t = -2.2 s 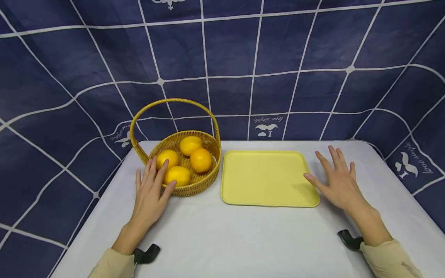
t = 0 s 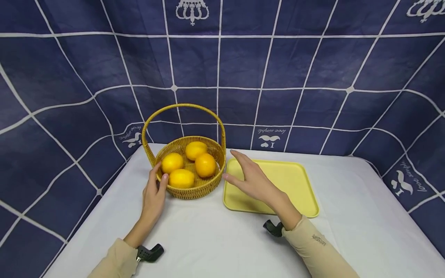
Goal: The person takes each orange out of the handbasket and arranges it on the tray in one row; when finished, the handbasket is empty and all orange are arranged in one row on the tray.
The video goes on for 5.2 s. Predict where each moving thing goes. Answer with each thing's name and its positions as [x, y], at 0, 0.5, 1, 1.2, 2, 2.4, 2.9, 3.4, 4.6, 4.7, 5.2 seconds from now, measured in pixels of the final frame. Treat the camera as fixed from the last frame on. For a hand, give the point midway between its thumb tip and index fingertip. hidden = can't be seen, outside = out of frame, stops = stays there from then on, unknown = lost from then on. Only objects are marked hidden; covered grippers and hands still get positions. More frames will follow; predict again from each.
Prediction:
orange: [205, 165] [205, 165] [203, 166] [203, 165] [221, 157] [242, 151] [236, 165] stops
right hand: [224, 164] [197, 157] [195, 167] [195, 166] [217, 155] [237, 150] [233, 163] [231, 154] [185, 167] [181, 168] [172, 178]

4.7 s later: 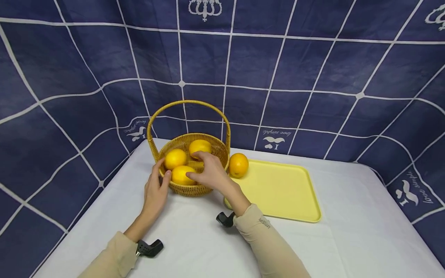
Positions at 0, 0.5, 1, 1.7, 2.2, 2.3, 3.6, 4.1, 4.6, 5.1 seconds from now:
orange: [184, 175] [183, 175] [184, 175] [208, 159] [243, 148] [247, 149] [259, 167] stops
right hand: [186, 165] [175, 174] [176, 175] [203, 158] [240, 144] [244, 144] [254, 149] [228, 153] [211, 158] [187, 159]

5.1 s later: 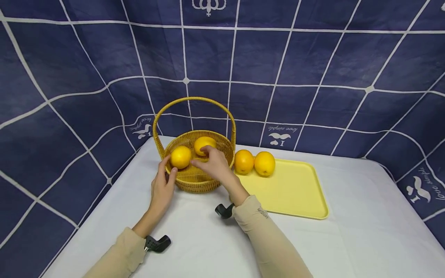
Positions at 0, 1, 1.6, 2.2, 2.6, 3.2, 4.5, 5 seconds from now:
orange: [181, 157] [180, 156] [194, 160] [226, 154] [265, 155] [290, 159] [286, 165] [286, 165]
right hand: [192, 156] [176, 157] [190, 160] [222, 154] [263, 154] [291, 158] [284, 161] [279, 153]

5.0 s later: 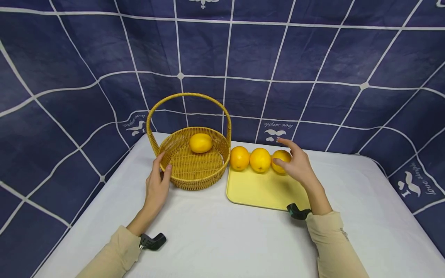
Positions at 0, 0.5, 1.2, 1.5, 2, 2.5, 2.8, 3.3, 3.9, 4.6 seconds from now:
orange: [200, 143] [200, 143] [200, 143] [200, 143] [200, 144] [199, 144] [198, 146] [199, 151] [204, 149] [223, 152]
right hand: [275, 150] [253, 155] [212, 150] [198, 139] [188, 132] [191, 140] [192, 144] [193, 148] [199, 144] [219, 147]

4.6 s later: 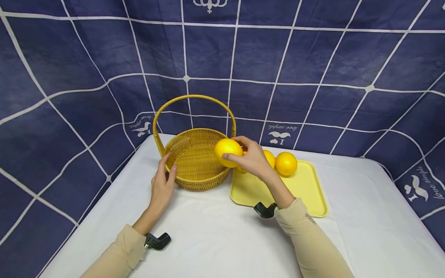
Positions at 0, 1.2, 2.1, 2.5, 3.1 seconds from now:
orange: [228, 153] [306, 158] [309, 168] stops
right hand: [224, 148] [308, 152] [311, 161] [315, 154] [306, 154]

